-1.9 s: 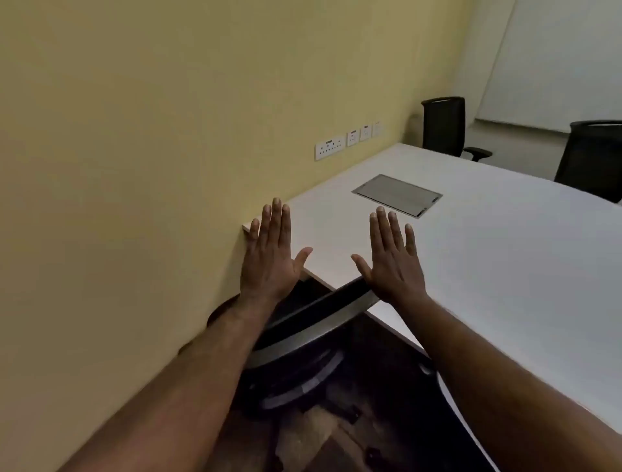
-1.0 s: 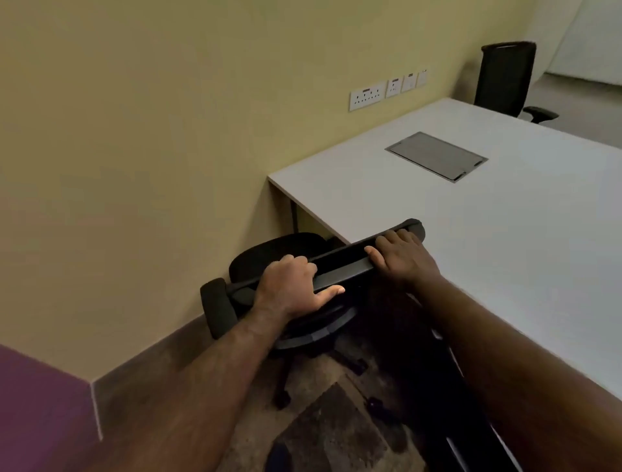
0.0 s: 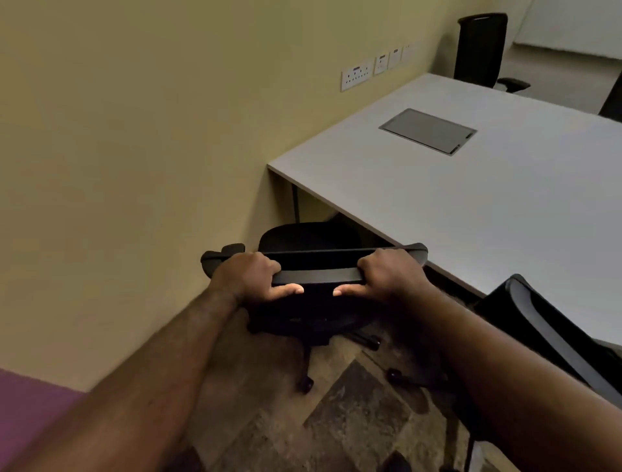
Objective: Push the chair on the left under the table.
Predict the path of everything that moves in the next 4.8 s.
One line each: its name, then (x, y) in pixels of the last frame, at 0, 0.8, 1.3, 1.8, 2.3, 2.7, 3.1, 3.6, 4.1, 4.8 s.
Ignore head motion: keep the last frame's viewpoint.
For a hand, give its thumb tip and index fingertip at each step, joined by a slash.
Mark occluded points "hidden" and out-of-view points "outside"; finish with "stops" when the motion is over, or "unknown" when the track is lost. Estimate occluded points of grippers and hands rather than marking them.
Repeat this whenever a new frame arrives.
black mesh office chair: (313, 300) (303, 282) (324, 257) (326, 244) (321, 228) (325, 220) stops
left hand: (301, 289)/(267, 280) (273, 263)/(251, 250) (296, 234)/(276, 222) (299, 215)/(282, 203) (295, 190)/(280, 182) (300, 178)/(287, 170) (297, 169)/(286, 163) (295, 165)/(287, 159) (297, 160)/(287, 156) (299, 162)/(300, 150)
right hand: (335, 293)/(370, 280) (304, 271)/(343, 272) (321, 241)/(358, 247) (319, 220)/(355, 230) (307, 196)/(343, 211) (315, 184)/(348, 199) (309, 175)/(340, 191) (306, 170)/(337, 186) (307, 165)/(336, 182) (309, 165)/(344, 162)

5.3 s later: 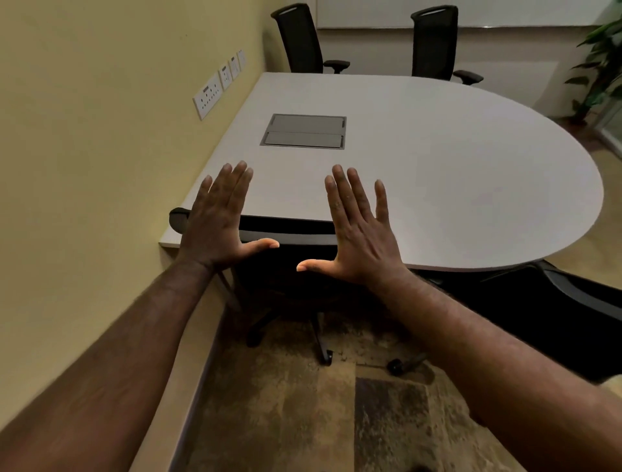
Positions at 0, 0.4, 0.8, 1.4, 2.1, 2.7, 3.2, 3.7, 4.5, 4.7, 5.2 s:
black mesh office chair: (530, 321) (530, 321) (530, 321) (530, 321) (553, 335) (548, 337) (562, 344) (549, 337) (546, 309) (551, 306) (560, 305)
left hand: (279, 239)/(247, 170) (362, 249)/(326, 171) (496, 295)/(453, 196) outside outside outside outside outside outside outside outside
right hand: (298, 263)/(335, 179) (385, 275)/(430, 182) (531, 323)/(588, 212) outside outside outside outside outside outside outside outside

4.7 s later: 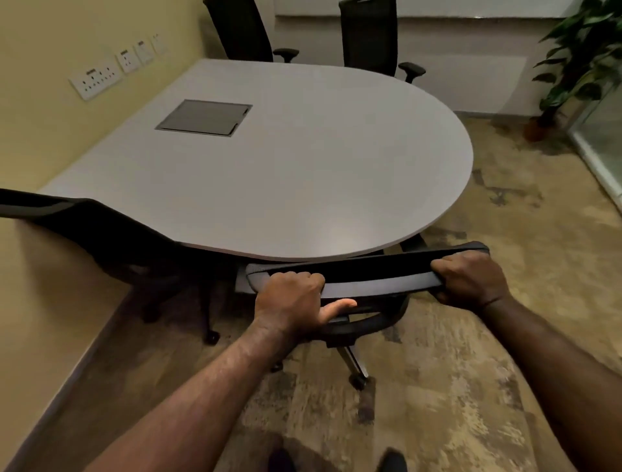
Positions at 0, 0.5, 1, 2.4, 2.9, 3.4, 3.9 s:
black mesh office chair: (352, 300) (379, 299) (382, 295) (380, 300) (378, 293) (366, 277) (358, 267)
left hand: (354, 300)/(311, 297) (391, 299)/(346, 304) (399, 295)/(351, 302) (404, 306)/(357, 313) (406, 297)/(356, 300) (386, 266)/(343, 274) (371, 248)/(330, 255)
right hand: (438, 291)/(448, 280) (459, 287)/(469, 270) (465, 281)/(474, 265) (457, 273)/(475, 273) (456, 267)/(472, 267) (441, 252)/(452, 245) (429, 239)/(438, 232)

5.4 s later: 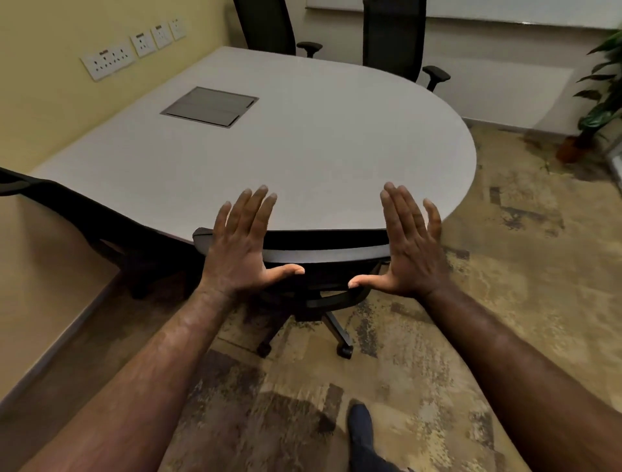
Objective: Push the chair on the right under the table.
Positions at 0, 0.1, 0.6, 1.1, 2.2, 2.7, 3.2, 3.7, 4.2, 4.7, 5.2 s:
left hand: (303, 264)/(270, 195) (319, 257)/(283, 184) (458, 205)/(425, 126) (558, 149)/(523, 87) (550, 43)/(527, 15) (536, 24)/(518, 3) (517, 5)/outside outside outside outside outside
right hand: (346, 279)/(385, 196) (358, 277)/(401, 190) (501, 224)/(561, 146) (590, 164)/outside (589, 52)/(615, 14) (571, 32)/(590, 2) (545, 12)/outside outside outside outside outside

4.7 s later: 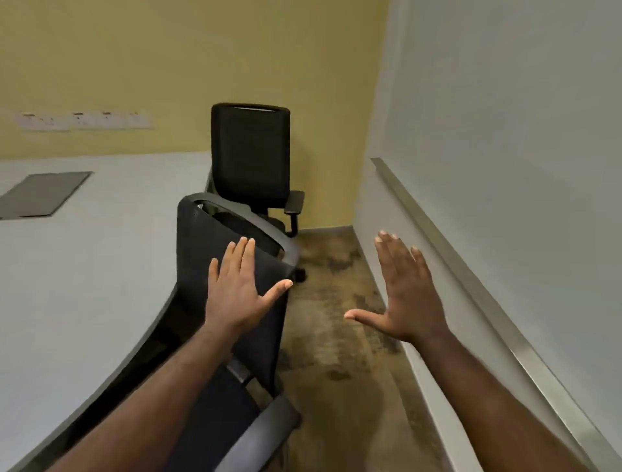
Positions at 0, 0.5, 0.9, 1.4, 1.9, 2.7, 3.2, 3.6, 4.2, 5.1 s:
black mesh office chair: (224, 346) (224, 346) (236, 358) (228, 370) (235, 353) (231, 386) (220, 384) (215, 357) (198, 325) (182, 311)
left hand: (287, 278)/(248, 239) (311, 245)/(277, 231) (312, 258)/(278, 248) (314, 300)/(287, 292) (316, 306)/(293, 309) (298, 366)/(265, 416) (253, 368)/(223, 415) (228, 331)/(195, 370) (209, 277)/(186, 307) (181, 253)/(162, 280)
right hand: (345, 311)/(377, 241) (379, 268)/(385, 210) (342, 268)/(336, 210) (295, 262)/(269, 242) (272, 264)/(278, 252) (295, 304)/(291, 292) (280, 308)/(280, 295) (261, 281)/(258, 271) (236, 243)/(230, 236) (207, 227)/(203, 223)

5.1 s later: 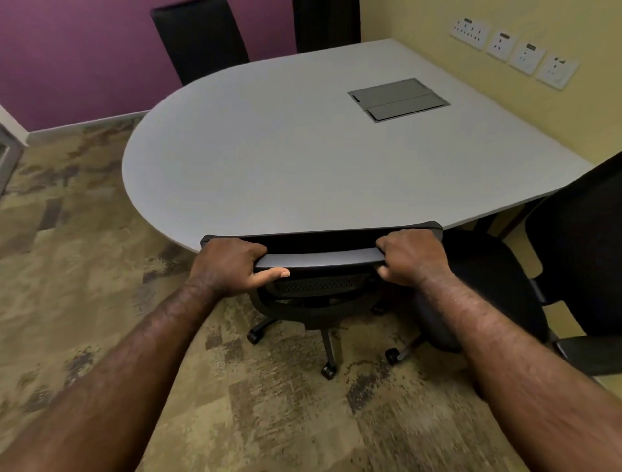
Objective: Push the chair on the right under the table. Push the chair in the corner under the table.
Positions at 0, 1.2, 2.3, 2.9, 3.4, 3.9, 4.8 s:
black mesh office chair: (319, 280) (330, 269) (332, 273) (324, 264) (324, 264) (324, 264) hidden
left hand: (287, 266)/(248, 267) (312, 254)/(274, 256) (313, 263)/(292, 237) (380, 245)/(357, 133) outside/(609, 151) outside outside
right hand: (376, 264)/(383, 255) (395, 246)/(402, 238) (381, 263)/(397, 226) (447, 276)/(563, 160) outside outside outside

